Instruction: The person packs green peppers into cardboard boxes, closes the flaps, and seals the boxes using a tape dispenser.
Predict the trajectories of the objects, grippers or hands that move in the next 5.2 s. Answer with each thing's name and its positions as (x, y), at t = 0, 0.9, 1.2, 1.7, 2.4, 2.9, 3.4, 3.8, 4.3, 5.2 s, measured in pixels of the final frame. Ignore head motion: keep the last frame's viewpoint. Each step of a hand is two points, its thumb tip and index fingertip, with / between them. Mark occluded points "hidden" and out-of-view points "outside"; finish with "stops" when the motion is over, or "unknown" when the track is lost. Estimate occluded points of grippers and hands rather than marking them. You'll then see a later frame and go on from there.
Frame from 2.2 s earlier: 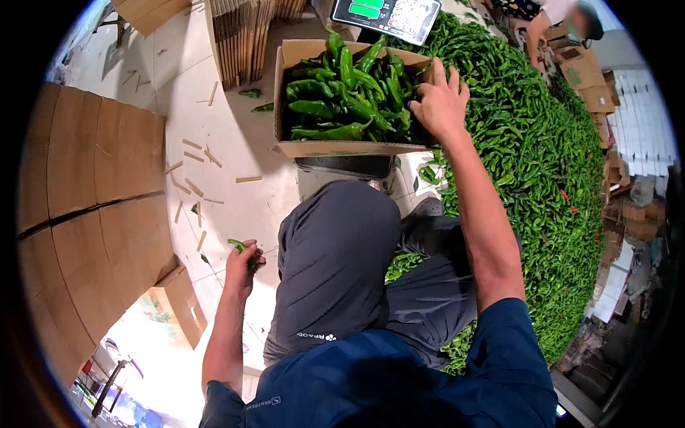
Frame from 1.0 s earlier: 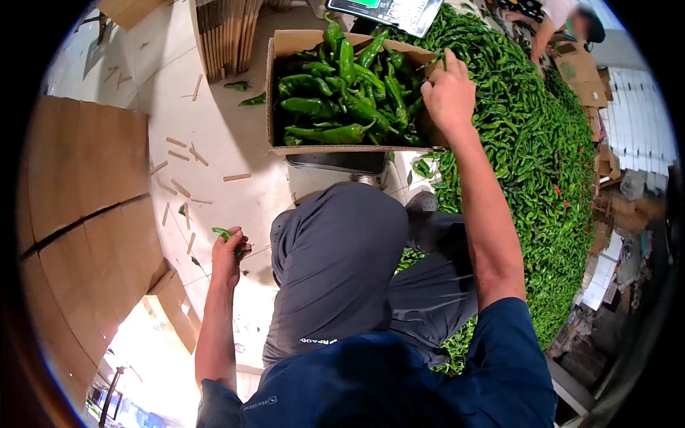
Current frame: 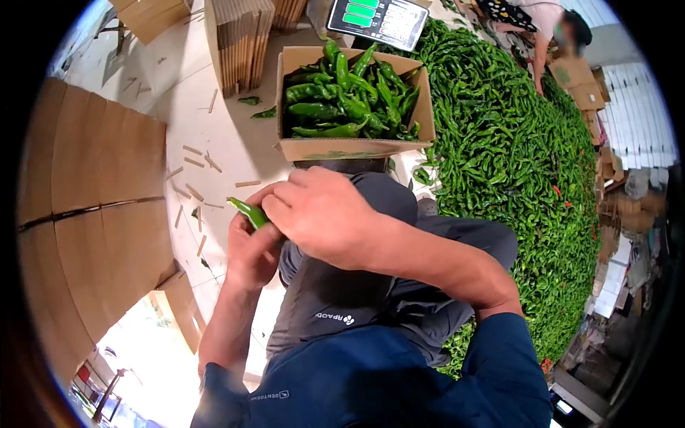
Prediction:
small green pepper: (249, 213) (232, 299) hidden hidden hidden hidden hidden hidden hidden hidden
thick green pepper: (331, 52) (331, 52) (331, 52) (331, 52) (331, 52) (331, 52) (330, 52) (343, 64) (300, 1) (341, 76)
long green pepper: (364, 61) (364, 61) (364, 61) (364, 61) (364, 61) (364, 61) (362, 62) (361, 85) (455, 41) (398, 93)
left hand: (280, 222)/(281, 187) (237, 294)/(237, 295) (218, 399)/(218, 398) (212, 388)/(209, 387) (324, 106)/(307, 74) (348, 55)/(320, 47) (348, 57)/(335, 60) (353, 72)/(345, 66) outside (336, 49)/(325, 40)
right hand: (288, 222)/(266, 198) (309, 192)/(302, 168) (280, 201)/(274, 176) (283, 210)/(267, 190) (407, 127)/(424, 82) (405, 79)/(411, 62) (360, 79)/(369, 71) (359, 92)/(357, 76) (439, 34)/(441, 35) (441, 63)/(443, 67)

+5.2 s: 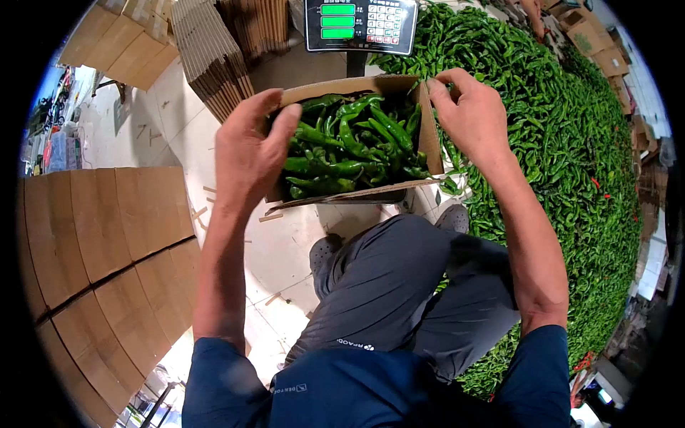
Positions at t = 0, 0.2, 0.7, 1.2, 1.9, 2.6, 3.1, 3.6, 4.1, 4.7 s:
cardboard box of green peppers: (351, 141) (351, 141) (343, 140) (350, 138) (348, 135) (346, 143) (345, 151) (350, 153) (349, 153) (345, 156)
left hand: (290, 109)/(281, 96) (254, 110)/(244, 97) (264, 148)/(257, 146) (263, 148)/(257, 152) (252, 143)/(251, 143) (255, 151)/(253, 148) (265, 154)/(263, 146) (329, 171)/(335, 135) (363, 186)/(369, 132) (361, 181)/(363, 128)
right hand: (433, 83)/(440, 84) (445, 80)/(450, 81) (424, 135)/(432, 116) (438, 138)/(437, 99) (447, 126)/(446, 89) (440, 132)/(441, 93) (427, 142)/(426, 104) (432, 145)/(436, 111) (412, 146)/(419, 109) (376, 158)/(392, 116)

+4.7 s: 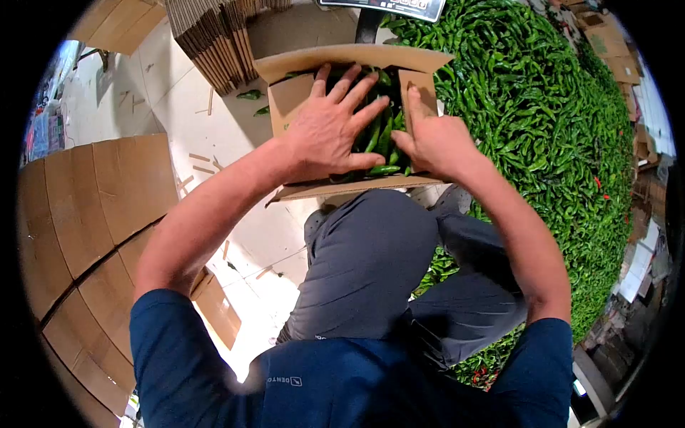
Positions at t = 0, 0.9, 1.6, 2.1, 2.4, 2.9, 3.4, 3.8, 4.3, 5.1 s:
left hand: (379, 156)/(387, 95) (393, 145)/(396, 85) (390, 136)/(393, 90) (338, 169)/(394, 121) (339, 173)/(390, 121) (345, 166)/(384, 113) (353, 173)/(383, 114) (349, 182)/(381, 149) (368, 143)/(369, 85) (389, 121)/(391, 80)
right hand: (397, 131)/(418, 86) (400, 142)/(417, 98) (408, 141)/(407, 102) (414, 142)/(409, 99) (424, 151)/(410, 99) (414, 161)/(402, 102) (408, 123)/(384, 69) (413, 140)/(389, 102) (417, 145)/(393, 112) (395, 150)/(395, 105)

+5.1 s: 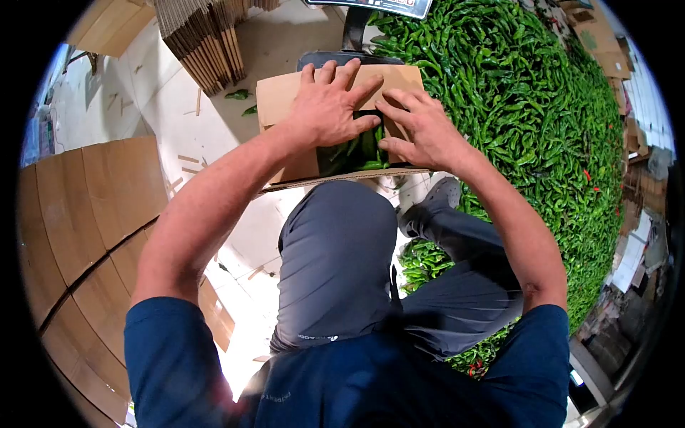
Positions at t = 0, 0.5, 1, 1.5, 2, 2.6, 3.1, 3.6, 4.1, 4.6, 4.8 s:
left hand: (377, 118)/(378, 77) (376, 124)/(388, 94) (368, 122)/(377, 90) (341, 122)/(341, 81) (344, 83)/(325, 65) (356, 79)/(332, 72) (362, 77)/(342, 75) (348, 76)/(339, 74) (351, 75)/(343, 72) (258, 76)/(246, 76) (265, 139)/(259, 145)
right hand: (383, 146)/(382, 102) (371, 165)/(387, 123) (369, 125)/(383, 103) (381, 99)/(398, 72) (377, 81)/(397, 59) (374, 88)/(397, 61) (375, 92)/(396, 66) (354, 79)/(373, 68) (355, 80)/(373, 70) (338, 87)/(353, 68) (337, 86)/(352, 67)

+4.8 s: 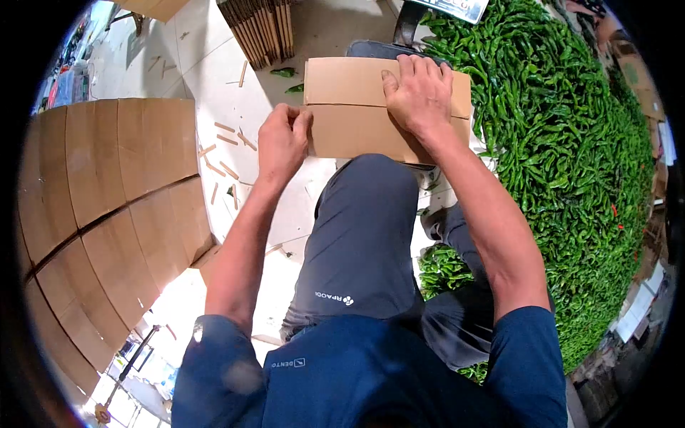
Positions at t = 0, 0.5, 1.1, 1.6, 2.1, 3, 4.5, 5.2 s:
cardboard box of green peppers: (385, 109) (386, 110) (390, 115) (388, 108) (386, 109) (381, 104) (362, 113) (362, 113)
yellow tape dispenser: hidden hidden (422, 238) (379, 239) (476, 212) (431, 91) (309, 98) (297, 98)
left hand: (308, 113)/(300, 119) (313, 83)/(299, 53) (428, 101)/(432, 65) (433, 116)/(440, 80) (431, 123)/(436, 75) (395, 118)/(403, 65) (263, 99)/(272, 104) (277, 77)/(287, 62)
right hand: (386, 74)/(403, 58) (389, 72)/(402, 62) (472, 109)/(474, 98) (379, 237)/(381, 242) (482, 220)/(481, 206) (442, 121)/(457, 85) (410, 105)/(402, 74) (398, 99)/(384, 69)

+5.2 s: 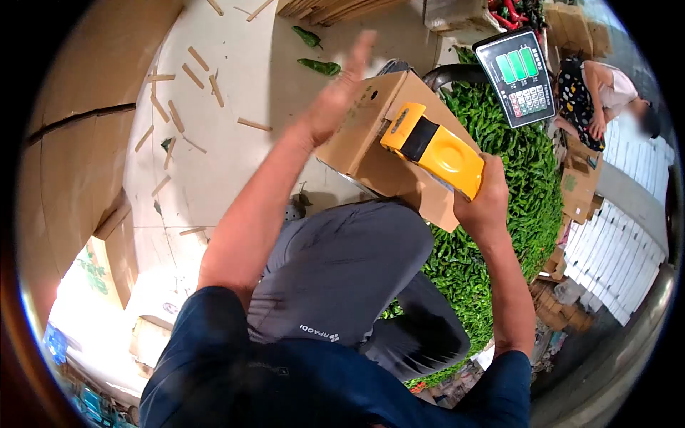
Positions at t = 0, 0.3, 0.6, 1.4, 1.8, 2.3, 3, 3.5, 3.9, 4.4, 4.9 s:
cardboard box of green peppers: (394, 148) (395, 145) (401, 152) (422, 159) (439, 161) (468, 201) (366, 119) (398, 142) (457, 194) (459, 193) (449, 181)
yellow tape dispenser: (432, 151) (435, 150) (436, 146) (487, 215) (451, 196) (428, 178) (485, 198) (463, 170) (447, 215) (393, 231) (447, 190)
left hand: (374, 73)/(369, 52) (355, 82)/(357, 73) (388, 157)/(437, 96) (432, 190)/(476, 159) (456, 205)/(483, 167) (464, 211)/(491, 191) (301, 44)/(283, 27) (265, 23)/(251, 24) (466, 107)/(451, 70) (473, 101)/(453, 69) (427, 119)/(362, 122)
right hand: (460, 179)/(474, 154) (462, 179)/(477, 154) (463, 179)/(479, 152) (500, 233)/(511, 218) (445, 207)/(459, 194) (427, 176)/(429, 167) (489, 203)/(484, 194) (463, 174)/(462, 163) (449, 223)/(456, 203) (398, 240)/(395, 224) (448, 203)/(457, 172)

